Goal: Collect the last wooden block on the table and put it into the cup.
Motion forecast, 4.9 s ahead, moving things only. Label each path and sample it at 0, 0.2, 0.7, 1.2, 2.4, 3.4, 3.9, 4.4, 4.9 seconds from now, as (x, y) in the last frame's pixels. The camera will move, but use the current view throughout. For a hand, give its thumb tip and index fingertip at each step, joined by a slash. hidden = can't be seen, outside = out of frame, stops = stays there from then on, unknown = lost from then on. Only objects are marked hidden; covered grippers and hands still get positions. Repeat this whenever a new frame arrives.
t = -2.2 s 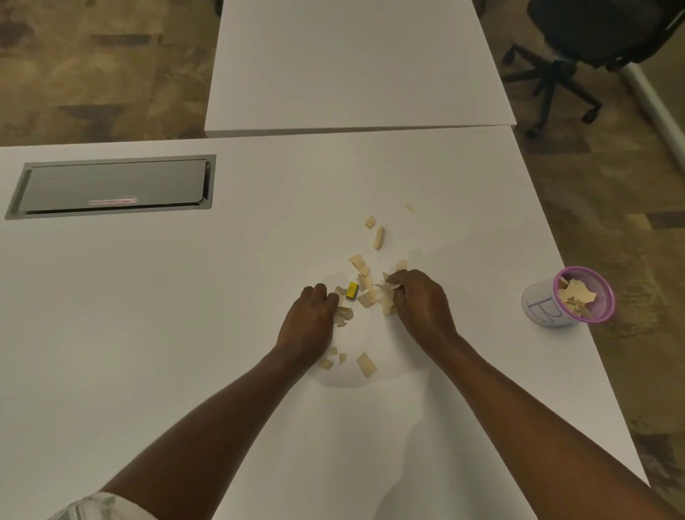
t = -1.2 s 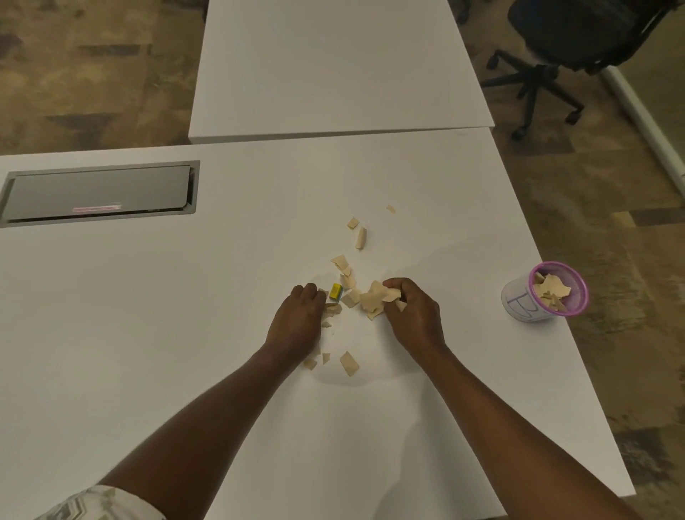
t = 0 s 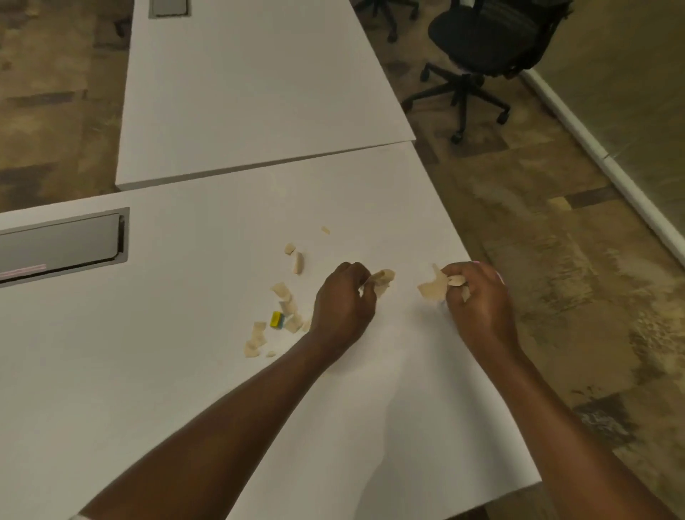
bunch of broad wood chips: (440, 285) (478, 285) (458, 294) (463, 292) stops
small bunch of wood chips: (380, 280) (437, 270) (451, 275) (456, 273) (473, 276) hidden hidden hidden hidden
left hand: (367, 280)/(368, 284) (423, 269)/(422, 275) (444, 270)/(436, 279) (443, 269)/(441, 276) (428, 295)/(427, 272) (301, 377)/(294, 352) (286, 330)/(273, 301) (294, 335)/(291, 299) (283, 341)/(288, 305)
right hand: (459, 289)/(445, 274) (499, 287)/(489, 272) (470, 284)/(464, 287) (473, 282)/(462, 282) (455, 322)/(459, 292) (443, 293)/(461, 297) (436, 271)/(448, 265) (310, 321)/(311, 294) (301, 247)/(302, 227)

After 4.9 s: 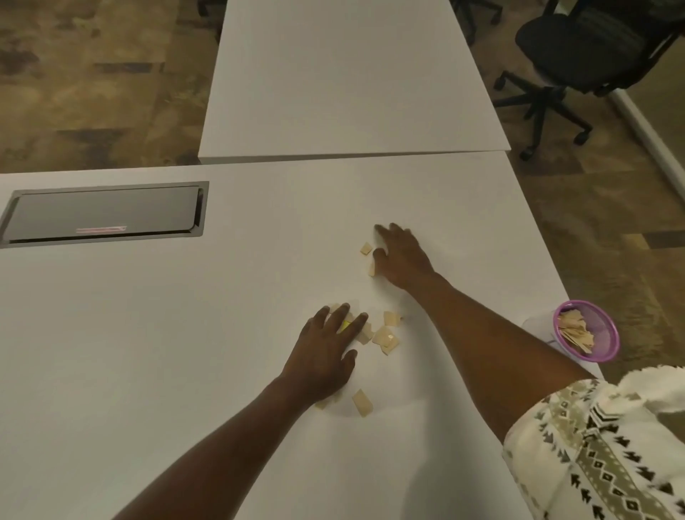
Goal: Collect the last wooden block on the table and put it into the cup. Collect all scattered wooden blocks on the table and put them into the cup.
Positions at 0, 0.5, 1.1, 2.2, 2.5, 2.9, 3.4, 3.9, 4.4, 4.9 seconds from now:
small yellow and blue block: (345, 324) (342, 338) hidden (509, 311) (586, 322) (588, 326) (591, 331) (578, 333) hidden hidden
bunch of wood chips and a wooden stick: (386, 338) (382, 340) hidden (580, 321) (603, 322) (591, 329) (588, 331) (586, 335) (584, 329) (584, 329)
left hand: (353, 349)/(362, 311) (336, 365)/(355, 331) (333, 380)/(343, 356) (510, 320)/(526, 302) (585, 328)/(601, 315) (591, 330)/(606, 314) (632, 339)/(630, 314) (585, 342)/(611, 299) (487, 337)/(513, 299) (446, 376)/(453, 336)
right hand: (380, 249)/(381, 228) (378, 345)/(373, 305) (394, 365)/(384, 359) (596, 324)/(587, 312) (619, 328)/(606, 319) (634, 336)/(622, 308) (597, 362)/(602, 329) (585, 360)/(604, 320) (547, 358)/(570, 315) (546, 346)/(559, 328)

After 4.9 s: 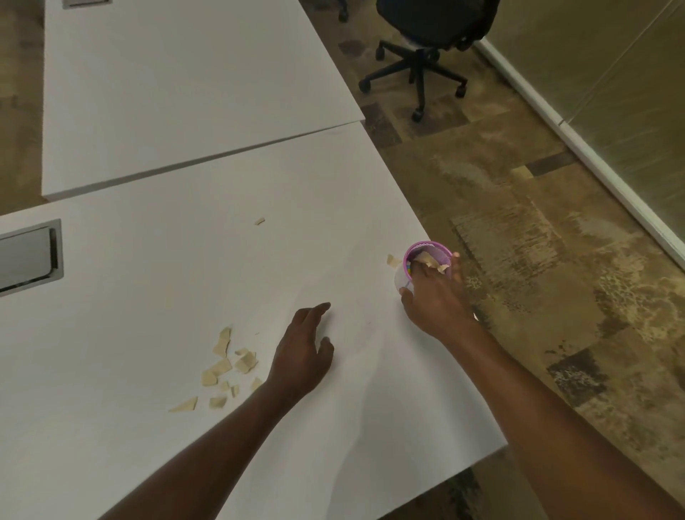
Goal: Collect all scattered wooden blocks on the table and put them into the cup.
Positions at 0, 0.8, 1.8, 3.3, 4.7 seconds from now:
left hand: (325, 340)/(326, 303) (291, 363)/(286, 327) (241, 381)/(212, 344) (230, 454)/(190, 413) (214, 373)/(220, 375)
right hand: (405, 288)/(416, 269) (324, 283)/(348, 250) (248, 248)/(251, 221) (261, 426)/(257, 411) (261, 367)/(251, 369)

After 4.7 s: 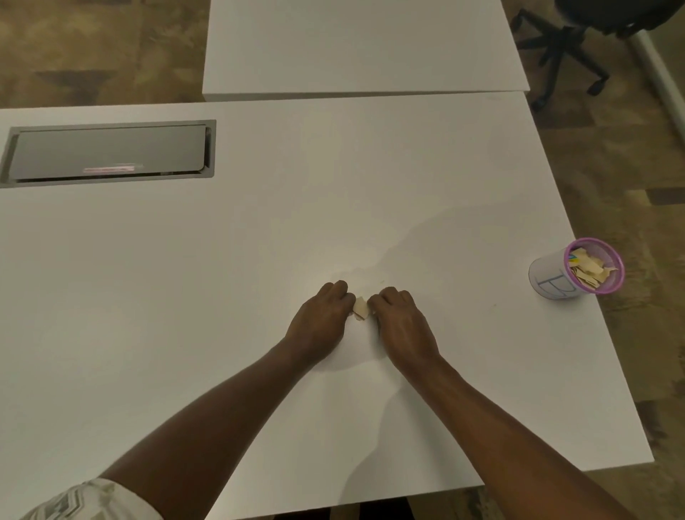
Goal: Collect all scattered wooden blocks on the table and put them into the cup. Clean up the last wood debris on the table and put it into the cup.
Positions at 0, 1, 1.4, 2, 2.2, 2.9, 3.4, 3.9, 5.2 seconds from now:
bunch of flat wood scraps: (362, 308) (512, 278) (603, 265) (590, 265) stops
thin wood scraps: (352, 307) (466, 275) (597, 258) (593, 267) hidden hidden hidden hidden hidden
left hand: (341, 306)/(344, 310) (464, 275)/(466, 280) (600, 256)/(598, 257) (589, 271)/(589, 247) (565, 280)/(559, 254) (392, 327)/(377, 298) (314, 322)/(301, 284) stops
right hand: (387, 314)/(375, 313) (524, 274)/(524, 267) (633, 263)/(623, 255) (617, 280)/(617, 255) (565, 296)/(579, 263) (515, 289)/(530, 265) (368, 324)/(359, 278) (360, 321)/(334, 303) (347, 306)/(339, 308)

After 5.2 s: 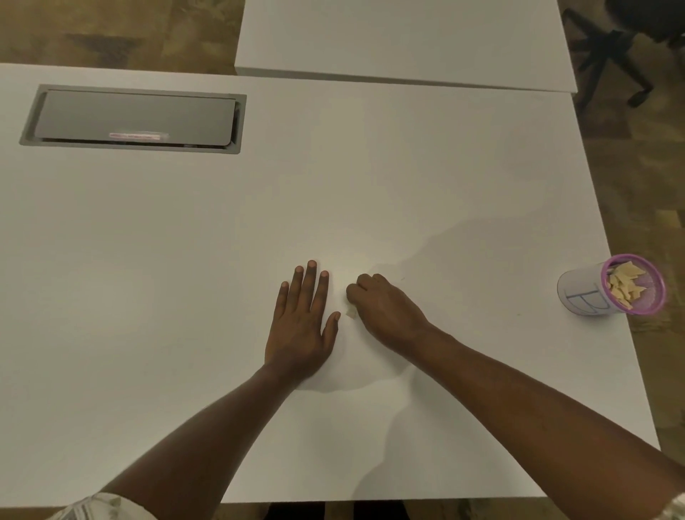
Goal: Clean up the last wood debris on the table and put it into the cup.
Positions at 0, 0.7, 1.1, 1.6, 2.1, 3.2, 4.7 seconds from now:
flat notched wood chip: hidden (493, 275) (652, 277) (634, 280) (634, 280) hidden hidden
triangular wood sliver: (351, 311) (351, 311) (351, 311) (351, 311) (351, 311) (360, 298) hidden
left hand: (331, 312)/(321, 273) (348, 306)/(345, 265) (350, 303)/(349, 264) (352, 303)/(349, 264) (339, 302)/(341, 264) (333, 306)/(334, 267) (331, 307)/(334, 268)
right hand: (366, 300)/(357, 301) (494, 275)/(497, 266) (663, 278)/(665, 274) (679, 263)/(660, 267) (459, 293)/(455, 285) (378, 292)/(373, 297) (559, 282)/(562, 269)

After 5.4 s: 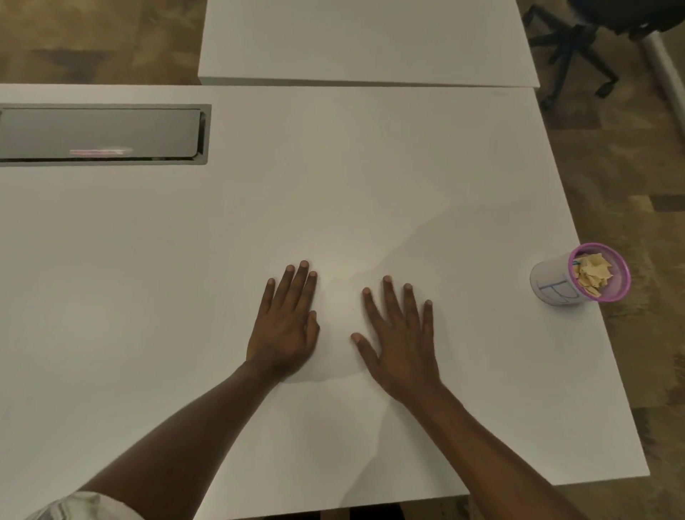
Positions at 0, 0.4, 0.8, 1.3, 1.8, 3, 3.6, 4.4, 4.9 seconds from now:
right hand: (358, 334)/(373, 291) (349, 344)/(360, 298) (343, 354)/(363, 306) (345, 337)/(353, 303) (353, 304)/(352, 303) (371, 303)/(363, 299) (347, 305)/(349, 296) (355, 294)/(347, 296) (350, 289)/(352, 295)

